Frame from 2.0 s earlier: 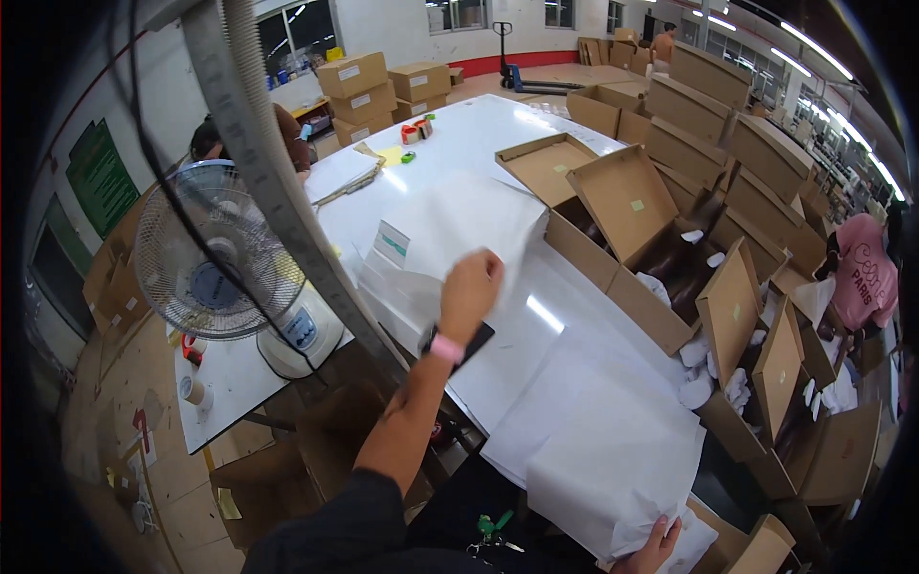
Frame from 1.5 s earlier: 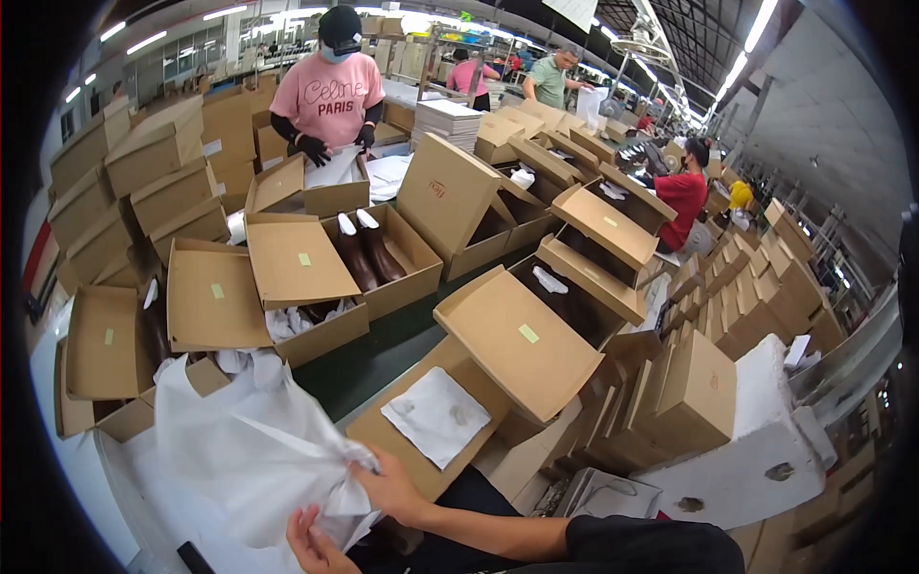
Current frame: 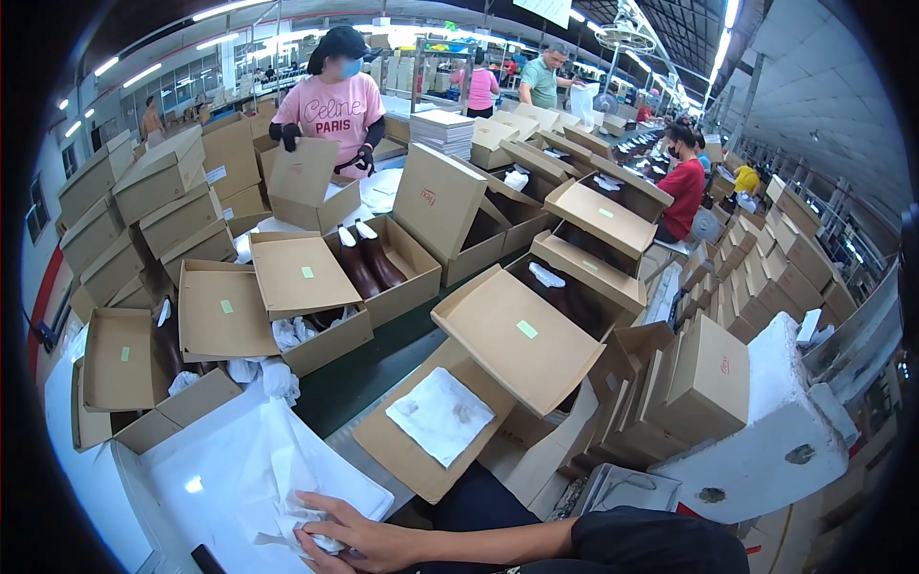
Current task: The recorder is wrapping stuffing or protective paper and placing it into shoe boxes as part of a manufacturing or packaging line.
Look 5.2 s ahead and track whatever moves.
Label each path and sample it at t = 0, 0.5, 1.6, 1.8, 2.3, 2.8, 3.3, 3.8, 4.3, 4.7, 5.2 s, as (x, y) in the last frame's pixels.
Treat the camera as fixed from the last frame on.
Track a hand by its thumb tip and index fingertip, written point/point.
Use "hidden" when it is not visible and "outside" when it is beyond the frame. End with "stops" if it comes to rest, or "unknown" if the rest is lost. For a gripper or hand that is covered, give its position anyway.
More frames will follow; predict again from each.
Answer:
white stuffing paper sheet: (294, 495) (312, 484) (293, 486) (294, 476) (292, 482) (285, 474) (287, 470) (291, 486) (278, 508) (280, 503) (276, 499)
left hand: (300, 533)/(309, 516) (291, 529)/(308, 516) (308, 543)/(304, 542) (308, 540)/(304, 541) (309, 546)/(279, 536) (301, 533)/(284, 520) (288, 524)/(277, 510) (320, 550)/(301, 541) (321, 550)/(306, 541) (319, 549)/(301, 537) (310, 540)/(296, 527)
right hand: (331, 563)/(300, 536) (338, 538)/(306, 520) (330, 512)/(301, 503) (332, 517)/(301, 505) (321, 517)/(298, 506) (311, 520)/(288, 506) (300, 504)/(279, 492) (320, 520)/(302, 498) (319, 549)/(291, 512) (324, 535)/(292, 514) (314, 528)/(304, 517)

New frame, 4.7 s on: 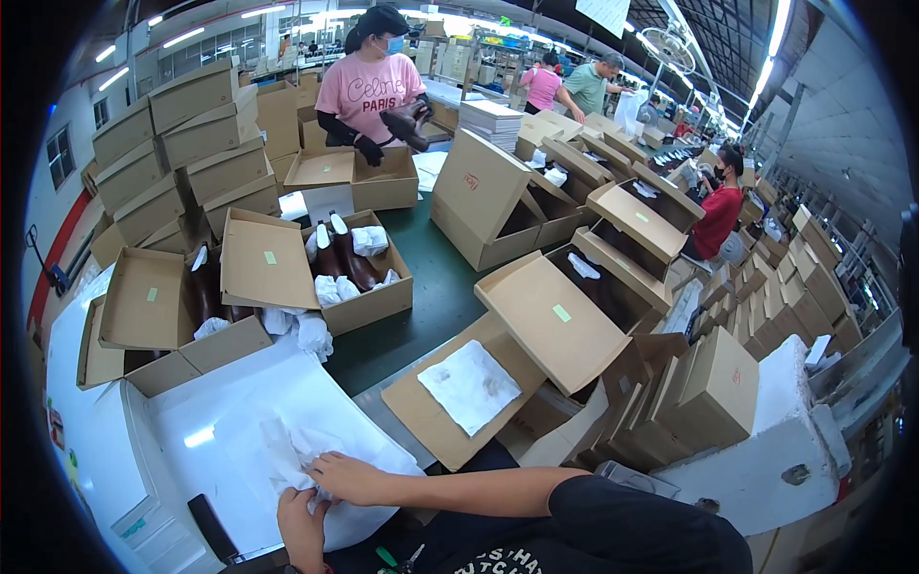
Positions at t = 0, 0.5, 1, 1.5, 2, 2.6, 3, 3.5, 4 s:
white stuffing paper sheet: (294, 459) (290, 455) (290, 448) (295, 443) (295, 439) (297, 433) (293, 425) (294, 425) (311, 453)
left hand: (327, 510)/(311, 496) (319, 499)/(307, 485) (309, 494)/(297, 478) (317, 486)/(301, 462) (294, 471)/(285, 455) (281, 461)/(275, 448) (275, 448)/(268, 435) (272, 455)/(268, 441) (298, 483)/(295, 468)
right hand: (334, 496)/(305, 472) (325, 488)/(316, 476) (313, 475)/(310, 466) (305, 460)/(310, 454) (301, 465)/(297, 455) (289, 449)/(283, 440) (290, 449)/(285, 436) (291, 453)/(275, 432) (314, 479)/(302, 462)

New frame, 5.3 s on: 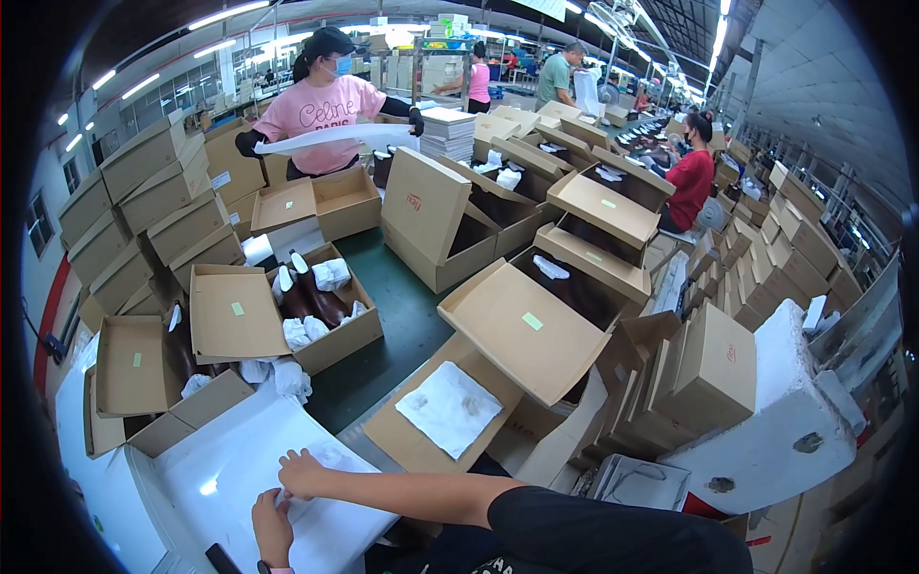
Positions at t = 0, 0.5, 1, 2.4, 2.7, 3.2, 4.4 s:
white stuffing paper sheet: (302, 474) (297, 471) (291, 460) (258, 509) (275, 513) (308, 515) (334, 523)
left hand: (284, 504)/(277, 496) (273, 496)/(268, 484) (261, 486)/(252, 470) (282, 525)/(281, 518) (306, 517)/(304, 501) (349, 536)/(340, 499) (338, 544)/(352, 529)
right hand: (291, 496)/(289, 482) (282, 486)/(279, 479) (278, 479)/(264, 465) (296, 519)/(278, 489) (315, 534)/(304, 501) (359, 547)/(344, 509) outside

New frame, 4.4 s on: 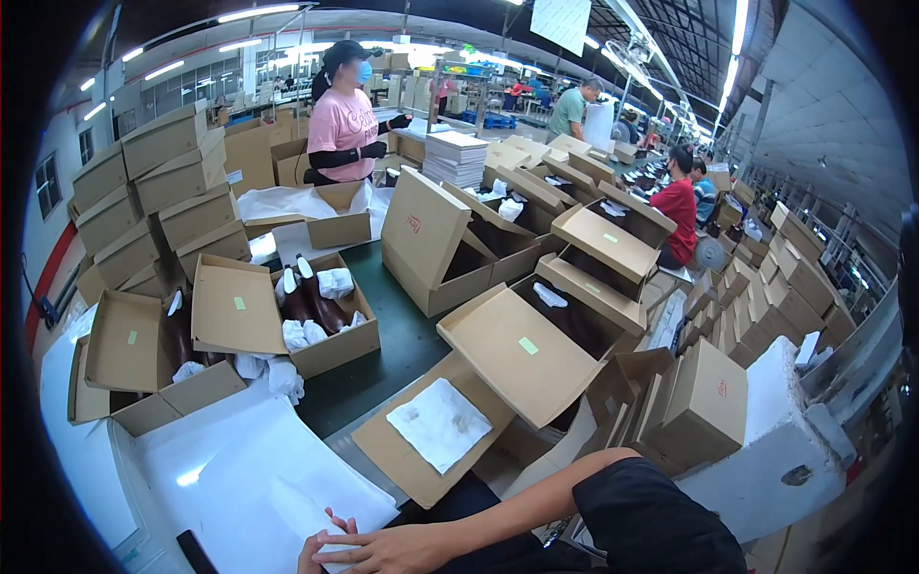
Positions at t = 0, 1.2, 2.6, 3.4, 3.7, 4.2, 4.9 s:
white stuffing paper sheet: (316, 524) (335, 538) (328, 527) (340, 529) (377, 529) (360, 537) (327, 539)
left hand: (317, 546)/(333, 533) (332, 543)/(352, 531) outside/(382, 551) outside/(377, 546) outside/(398, 547) (361, 558)/(374, 548) (328, 548)/(338, 534)
right hand: outside outside/(323, 502) outside/(338, 508) (342, 536)/(333, 511) (349, 513)/(328, 504) (374, 564)/(337, 532) (353, 572)/(322, 537)

